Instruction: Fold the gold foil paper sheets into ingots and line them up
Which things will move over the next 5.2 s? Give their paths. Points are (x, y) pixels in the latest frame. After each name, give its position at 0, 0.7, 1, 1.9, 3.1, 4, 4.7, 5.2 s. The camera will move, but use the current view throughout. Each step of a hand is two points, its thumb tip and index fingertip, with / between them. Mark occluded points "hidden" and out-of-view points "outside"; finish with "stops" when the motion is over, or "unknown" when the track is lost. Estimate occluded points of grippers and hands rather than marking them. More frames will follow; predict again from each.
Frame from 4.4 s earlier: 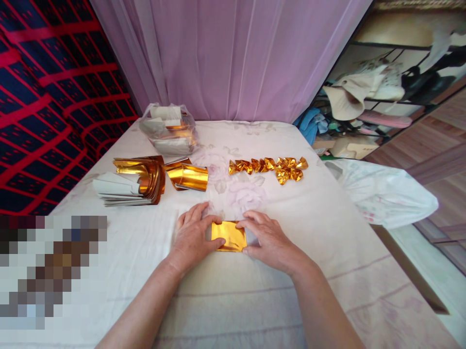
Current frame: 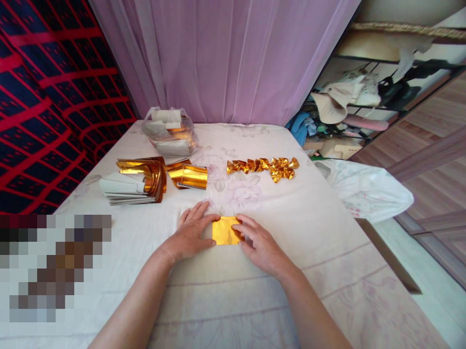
left hand: (210, 242)/(219, 220) (218, 247)/(223, 240) (220, 242)/(221, 240) (219, 245)/(215, 249) (216, 241)/(212, 248) (215, 239)/(211, 247) (215, 240)/(211, 247) (215, 240)/(219, 240)
right hand: (244, 243)/(230, 230) (236, 241)/(228, 231) (236, 242)/(228, 233) (242, 243)/(242, 246) (243, 236)/(246, 244) (244, 235)/(246, 243) (244, 234)/(247, 243) (241, 236)/(238, 238)

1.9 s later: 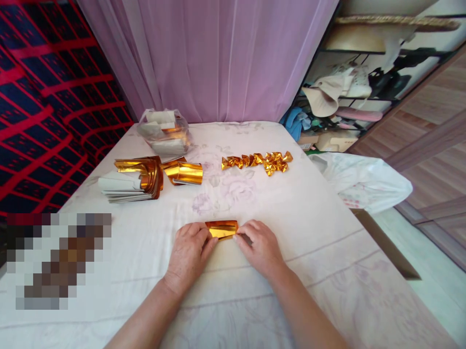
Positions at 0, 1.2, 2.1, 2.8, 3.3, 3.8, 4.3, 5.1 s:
left hand: (214, 237)/(211, 240) (211, 233)/(208, 239) (211, 232)/(206, 239) (210, 233)/(207, 239) (210, 232)/(215, 232) stops
right hand: (237, 233)/(237, 237) (238, 227)/(241, 235) (239, 227)/(241, 234) (239, 226)/(242, 234) (236, 227)/(233, 230) (226, 232)/(234, 230) (239, 227)/(236, 230) (238, 227)/(235, 229)

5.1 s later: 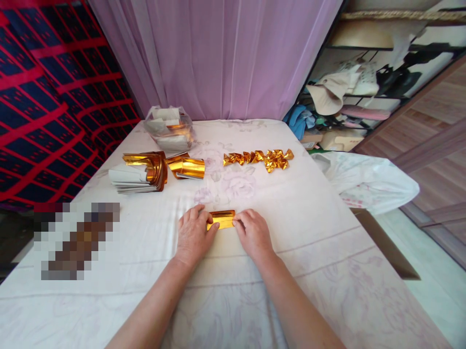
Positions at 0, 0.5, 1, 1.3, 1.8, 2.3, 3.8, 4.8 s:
gold foil paper sheet: (221, 220) (221, 221) (222, 220) (222, 220) (222, 220) (222, 220) (229, 229) (228, 237)
left hand: (215, 223)/(212, 223) (208, 225)/(210, 224) (209, 225)/(213, 223) (209, 225)/(213, 223) (223, 236)/(227, 227) (207, 227)/(205, 220) (215, 227)/(214, 224) (225, 245)/(233, 235)
right hand: (237, 221)/(234, 222) (237, 220)/(234, 223) (222, 237)/(219, 223) (235, 235)/(231, 221) (234, 236)/(231, 221) (234, 235)/(232, 221) (246, 229)/(241, 227) (241, 227)/(237, 222)

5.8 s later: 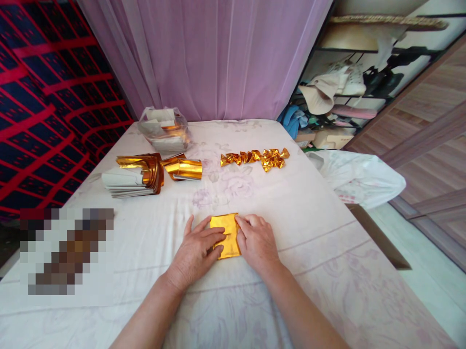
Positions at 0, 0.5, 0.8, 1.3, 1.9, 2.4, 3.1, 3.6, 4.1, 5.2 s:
gold foil paper sheet: (226, 237) (228, 237) (229, 236) (229, 237) (227, 227) stops
left hand: (219, 246)/(227, 240) (217, 246)/(227, 240) (223, 256)/(227, 239) (224, 261)/(228, 238) (218, 241)/(225, 230) (234, 252)/(240, 237) stops
right hand: (242, 230)/(235, 218) (244, 227)/(236, 218) (246, 228)/(237, 218) (247, 255)/(237, 240) (242, 231)/(240, 231) (242, 228)/(241, 232) (241, 228)/(241, 231) (242, 229)/(241, 226) (241, 228)/(240, 229) (245, 234)/(239, 228)

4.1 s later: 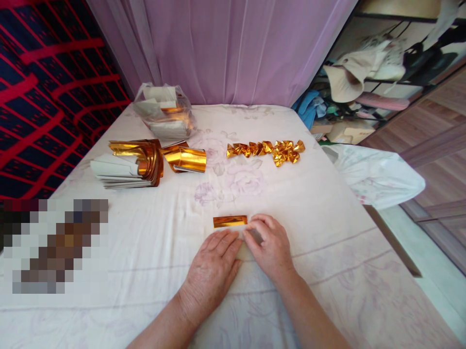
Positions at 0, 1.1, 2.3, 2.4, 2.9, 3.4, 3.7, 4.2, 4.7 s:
gold foil paper sheet: (231, 227) (230, 226) (229, 227) (232, 227) (231, 229) (226, 228) (228, 236) (234, 240) (237, 239)
left hand: (237, 258)/(242, 240) (237, 258)/(243, 240) (211, 227)/(210, 214) (213, 226)/(212, 213) (215, 228)/(216, 224) (213, 226)/(209, 227) (215, 231)/(210, 220) (219, 233)/(211, 206) (233, 253)/(236, 239)
right hand: (247, 229)/(246, 230) (251, 236)/(245, 229) (253, 235)/(246, 225) (253, 235)/(247, 221) (253, 234)/(247, 235) (256, 238)/(243, 240) (249, 238)/(249, 241) (249, 239)/(247, 234) (257, 235)/(250, 231)

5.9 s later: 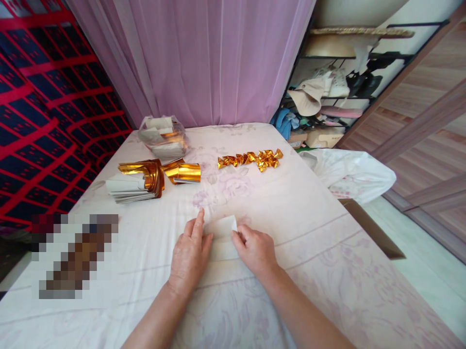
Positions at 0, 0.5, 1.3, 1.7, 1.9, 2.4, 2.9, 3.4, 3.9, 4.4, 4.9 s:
left hand: (208, 234)/(203, 213) (226, 253)/(228, 240) (223, 258)/(226, 244) (216, 241)/(219, 237) (215, 238)/(220, 232) (218, 239)/(222, 235) (215, 239)/(220, 237) (212, 240)/(215, 239) (209, 240)/(217, 238) (210, 240)/(217, 241) (216, 240)/(218, 241)
right hand: (235, 232)/(238, 241) (243, 236)/(236, 229) (238, 244)/(233, 244) (236, 235)/(236, 237) (236, 231)/(235, 235) (237, 232)/(236, 234) (237, 232)/(233, 229) (229, 237)/(233, 232) (227, 238)/(232, 231) (229, 236)/(232, 219) (238, 232)/(238, 225)

